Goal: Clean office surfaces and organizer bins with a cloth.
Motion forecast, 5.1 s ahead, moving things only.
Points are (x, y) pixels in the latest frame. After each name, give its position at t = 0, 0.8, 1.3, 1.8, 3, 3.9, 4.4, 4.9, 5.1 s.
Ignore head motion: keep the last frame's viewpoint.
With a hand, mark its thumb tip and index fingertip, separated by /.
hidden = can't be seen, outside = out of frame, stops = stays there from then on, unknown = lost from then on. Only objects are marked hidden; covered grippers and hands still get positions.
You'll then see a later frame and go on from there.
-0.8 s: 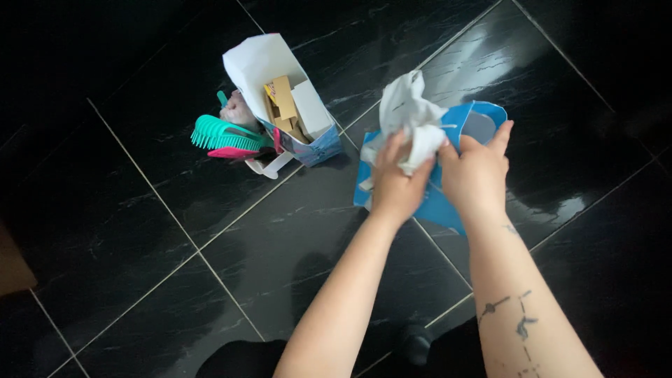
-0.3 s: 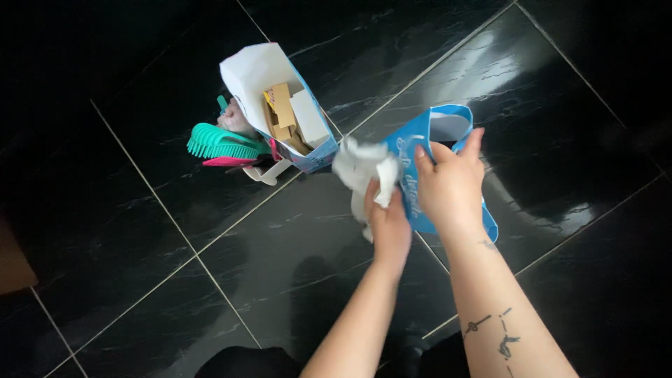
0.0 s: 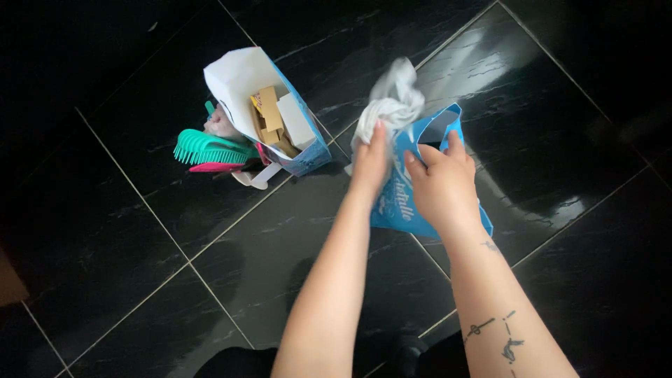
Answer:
blue paper gift bag: (420, 184) (410, 202) (433, 218) (431, 215) (420, 239) (416, 234) (384, 176) (348, 143) (328, 146)
white cleaning cloth: (386, 110) (373, 133) (363, 157) (355, 152) (370, 177) (349, 199) (314, 121) (278, 93) (265, 99)
left hand: (379, 125)/(386, 119) (361, 145)/(375, 152) (368, 172)/(372, 167) (336, 181)/(343, 168) (365, 180)/(366, 190) (369, 218)/(359, 206) (322, 147)/(318, 140) (285, 116)/(278, 105) (277, 119)/(270, 111)
right hand: (410, 159)/(415, 149) (397, 213)/(384, 189) (426, 190)/(409, 167) (389, 209)/(387, 213) (409, 181)/(402, 173) (396, 183)/(383, 172) (335, 181)/(330, 124) (331, 172)/(343, 153) (323, 176)/(333, 148)

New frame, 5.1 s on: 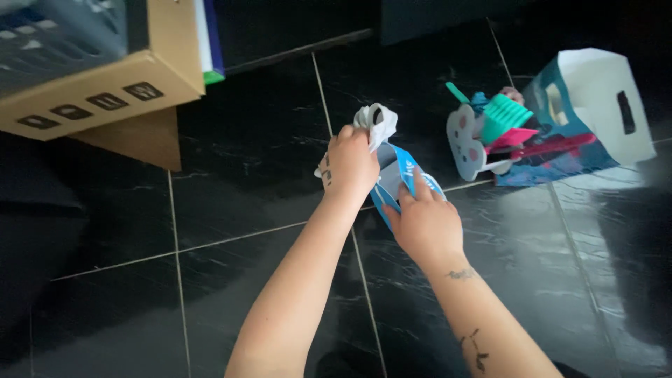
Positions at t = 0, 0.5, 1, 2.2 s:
blue paper gift bag: (402, 187) (410, 182) (404, 173) (356, 26)
white cleaning cloth: (370, 128) (370, 114) (351, 119) (267, 71)
left hand: (371, 146)/(368, 138) (377, 129)/(368, 125) (360, 135)/(353, 126) (368, 88)/(301, 58)
right hand: (387, 208)/(403, 190) (402, 204)/(423, 203) (399, 199)/(420, 207) outside

